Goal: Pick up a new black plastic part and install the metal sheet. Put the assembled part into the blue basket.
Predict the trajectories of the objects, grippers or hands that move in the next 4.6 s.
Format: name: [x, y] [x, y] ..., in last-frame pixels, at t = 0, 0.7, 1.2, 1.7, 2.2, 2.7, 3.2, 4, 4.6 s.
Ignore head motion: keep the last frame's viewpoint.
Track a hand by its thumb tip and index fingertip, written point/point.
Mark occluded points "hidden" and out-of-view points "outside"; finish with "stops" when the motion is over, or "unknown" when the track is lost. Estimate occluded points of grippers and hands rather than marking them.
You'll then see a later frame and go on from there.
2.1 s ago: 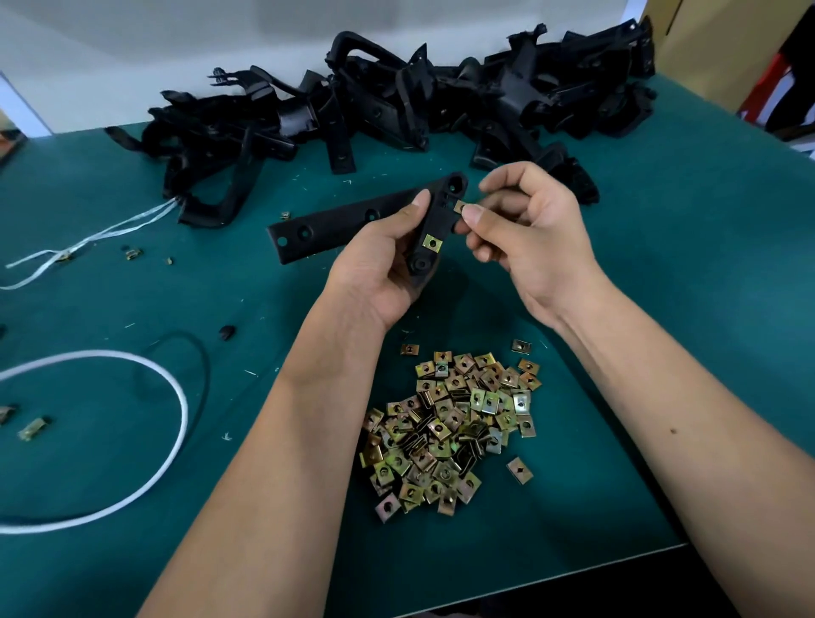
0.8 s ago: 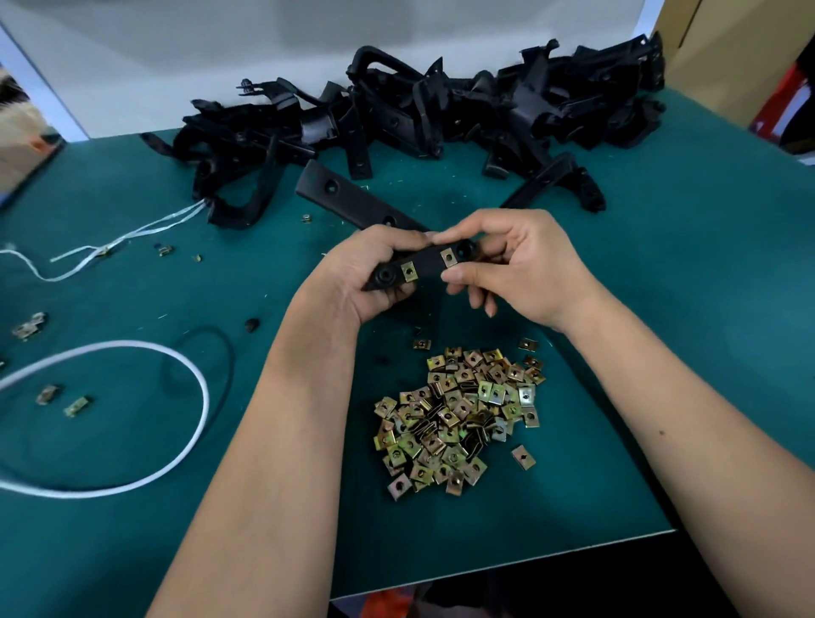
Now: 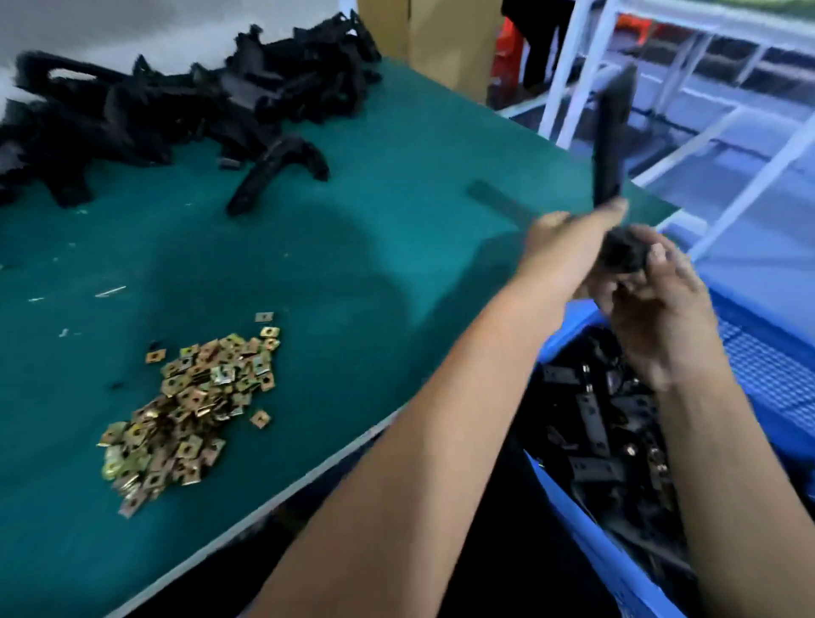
black plastic bracket: [611, 185] [664, 417] hidden hidden hidden hidden hidden hidden hidden
black plastic bracket: [271, 162] [271, 162] [271, 162] [247, 168] [8, 229] [99, 289] [102, 261] [104, 272] [111, 270]
brass metal clip: [155, 356] [155, 356] [155, 356] [158, 355] [161, 354] [138, 257] [159, 243] [155, 245] [158, 251]
left hand: [621, 214]/[608, 237] [667, 389]/[646, 409] [356, 163]/[360, 166] [237, 191]/[225, 171] outside [8, 283]/[6, 249] [86, 240]/[69, 228] [169, 278]/[125, 236] [175, 283]/[129, 230]
right hand: [640, 250]/[620, 233] [674, 423]/[676, 417] [408, 200]/[401, 193] [266, 176]/[261, 146] [160, 366]/[143, 354] [149, 264]/[146, 259] [171, 250]/[153, 240] [167, 251]/[148, 239] [162, 249]/[152, 238]

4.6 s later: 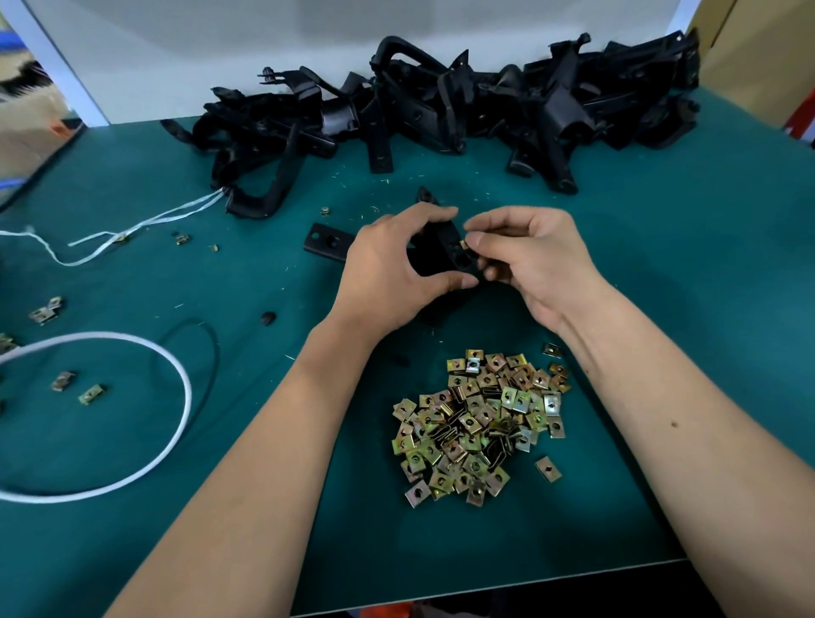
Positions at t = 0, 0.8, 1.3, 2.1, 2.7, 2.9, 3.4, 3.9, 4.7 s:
black plastic bracket: [427, 250] [458, 264] [442, 256] [449, 259] [450, 263] [456, 264] [540, 233] outside hidden
brass metal clip: [465, 243] [492, 260] [473, 246] [483, 257] [488, 266] [491, 271] hidden hidden hidden
silvery metal clip: [551, 349] [549, 355] [515, 279] [479, 220] [482, 228] [478, 233] hidden hidden hidden
left hand: [473, 280]/[450, 216] [511, 291]/[490, 229] [495, 275]/[441, 185] [501, 293]/[446, 190] [503, 305]/[457, 192] [507, 310]/[465, 191] [570, 276]/[543, 150] outside outside
right hand: [468, 243]/[467, 231] [534, 357]/[538, 337] [513, 285]/[508, 270] [486, 223]/[481, 212] [487, 231]/[492, 216] [480, 235]/[493, 217] [556, 216]/[574, 204] outside outside

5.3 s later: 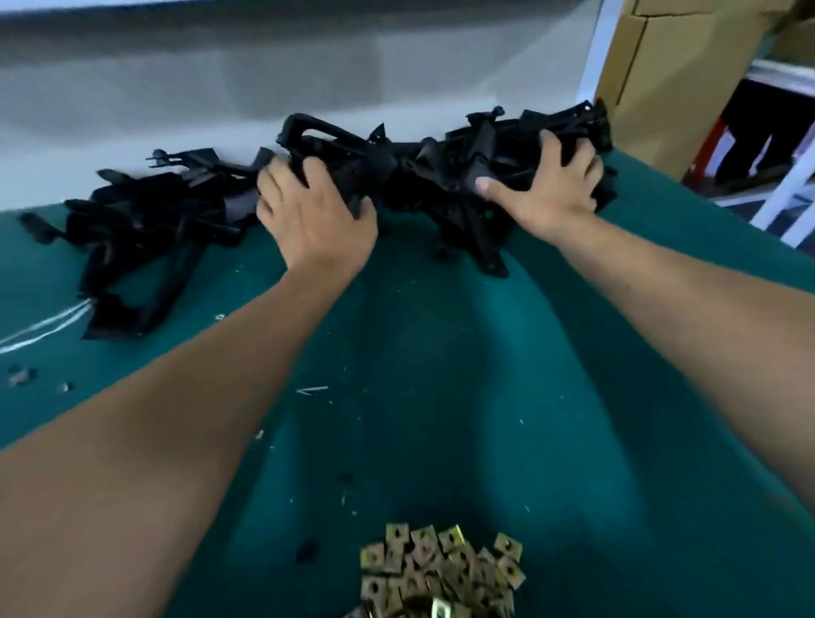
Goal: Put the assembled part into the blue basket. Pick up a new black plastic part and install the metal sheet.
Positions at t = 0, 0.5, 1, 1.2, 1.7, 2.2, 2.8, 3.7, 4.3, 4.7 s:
black plastic bracket: hidden hidden [358, 255] [348, 286] [376, 317] [325, 337] [313, 370] [321, 372] [309, 377] [295, 372]
bunch of black plastic parts: [427, 175] [353, 190] [336, 203] [347, 225] stops
brass metal clip: hidden hidden hidden hidden hidden hidden [362, 490] [357, 386] hidden hidden
left hand: [365, 200]/[317, 180] [314, 219]/[286, 210] [258, 291]/[237, 259] [290, 316]/[277, 289] [362, 363]/[322, 310] [305, 368]/[285, 330] [284, 401]/[311, 310] [321, 392]/[321, 315] [362, 434]/[317, 310] [351, 434]/[308, 312]
right hand: [477, 178]/[543, 136] [367, 171]/[397, 168] [358, 233]/[374, 263] [357, 263]/[392, 291] [415, 296]/[400, 317] [358, 385]/[373, 397] [358, 476]/[360, 472] [355, 382]/[377, 390] [381, 384]/[377, 375] [350, 527]/[365, 505]

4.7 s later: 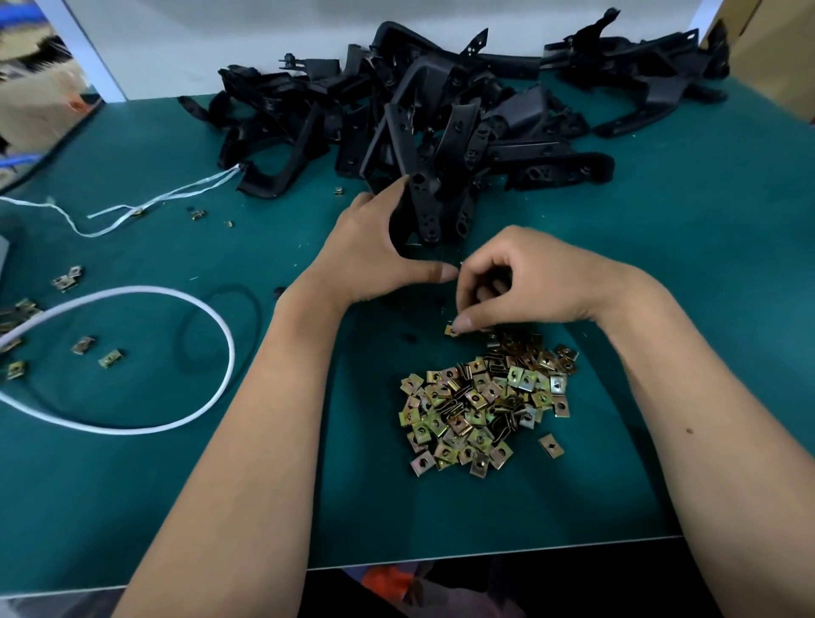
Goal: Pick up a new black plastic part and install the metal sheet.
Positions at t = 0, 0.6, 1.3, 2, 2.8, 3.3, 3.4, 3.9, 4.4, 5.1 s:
black plastic bracket: [414, 220] [423, 213] [447, 232] [419, 224] [428, 230] [429, 228] [432, 231] [438, 237] [443, 246] [503, 204]
brass metal clip: hidden [473, 265] [473, 259] [474, 253] [493, 218] [481, 226] [477, 229] [472, 232] [470, 245] hidden
brass metal clip: [452, 330] [475, 224] [465, 245] [438, 237] [445, 246] [449, 251] [451, 254] [455, 268] [455, 281] hidden
brass metal clip: hidden hidden hidden hidden [471, 232] [490, 311] stops
left hand: [454, 270]/[426, 177] [466, 256]/[418, 156] [485, 284]/[450, 175] [457, 261]/[429, 190] [472, 242]/[459, 232] [456, 224]/[428, 193] [457, 230]/[438, 199] [461, 240]/[453, 212] [469, 263]/[470, 219] [565, 204]/[591, 144]
right hand: [452, 327]/[463, 315] [480, 227]/[479, 216] [470, 247]/[482, 218] [473, 256]/[481, 249] [495, 215]/[492, 224] [487, 233]/[482, 228] [482, 235]/[477, 230] [473, 237]/[480, 229] [472, 249]/[484, 224] [579, 196]/[592, 198]

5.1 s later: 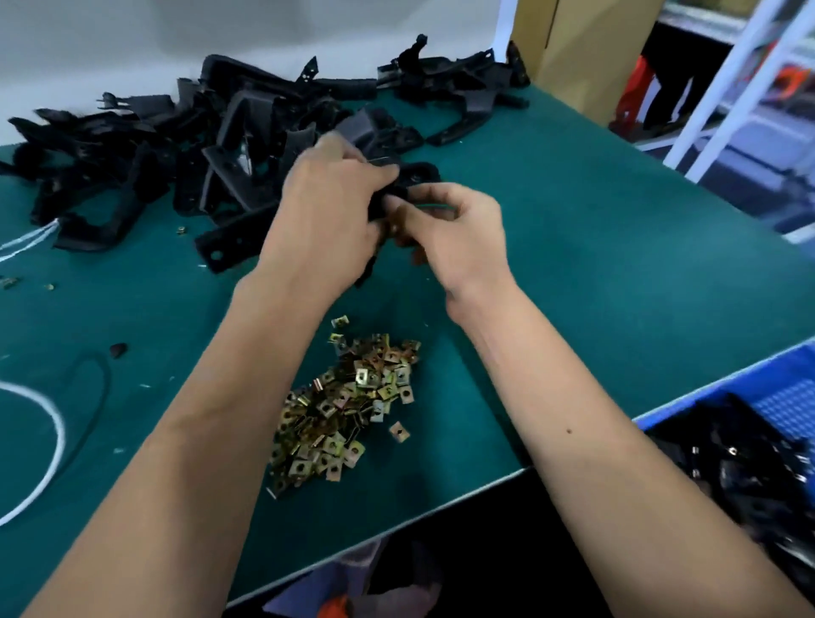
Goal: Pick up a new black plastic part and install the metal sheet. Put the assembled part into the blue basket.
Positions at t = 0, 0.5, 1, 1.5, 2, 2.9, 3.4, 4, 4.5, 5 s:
black plastic bracket: [325, 223] outside [763, 554] hidden hidden hidden hidden hidden hidden hidden
black plastic bracket: [242, 189] [242, 189] [242, 189] [242, 189] [259, 204] [253, 201] [242, 215] [258, 217] [225, 222] [202, 229]
brass metal clip: [340, 321] [340, 321] [340, 321] [340, 321] [340, 321] [339, 320] [309, 227] [309, 216] [297, 274] [299, 274]
right hand: [385, 207]/[400, 206] outside [772, 568]/[784, 589] [767, 251]/[761, 248] [264, 250]/[311, 232] [342, 321]/[338, 311] [313, 240]/[298, 226] [310, 228]/[300, 218] [345, 249]/[327, 242] [290, 280]/[291, 270]

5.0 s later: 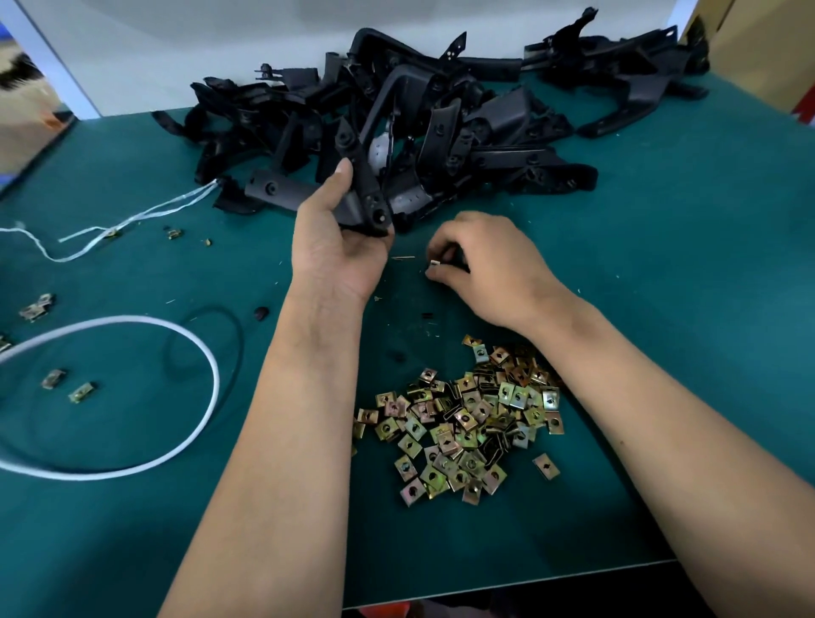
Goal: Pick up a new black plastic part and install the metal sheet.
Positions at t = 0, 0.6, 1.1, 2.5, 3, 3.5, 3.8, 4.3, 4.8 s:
black plastic bracket: [337, 204] [373, 197] [382, 200] [384, 190] [344, 169] [235, 189] [283, 189] [376, 193] [398, 202]
brass metal clip: [434, 264] [448, 216] [452, 214] [454, 212] [410, 190] [282, 187] [330, 193] [440, 224] [456, 238]
brass metal clip: hidden hidden hidden hidden hidden hidden [419, 365] [468, 195] [470, 191]
left hand: [365, 169]/[360, 168] [419, 181]/[428, 181] [427, 183]/[435, 189] [437, 180]/[419, 189] [397, 159]/[381, 167] [261, 161]/[265, 166] [317, 169]/[315, 164] [429, 189]/[440, 188] [449, 201]/[452, 191]
right hand: [425, 269]/[427, 258] [450, 226]/[442, 210] [462, 221]/[449, 210] [464, 200]/[459, 229] [425, 198]/[411, 205] [341, 438]/[324, 408] [416, 380]/[414, 361] [473, 197]/[456, 187] [477, 197]/[474, 186]

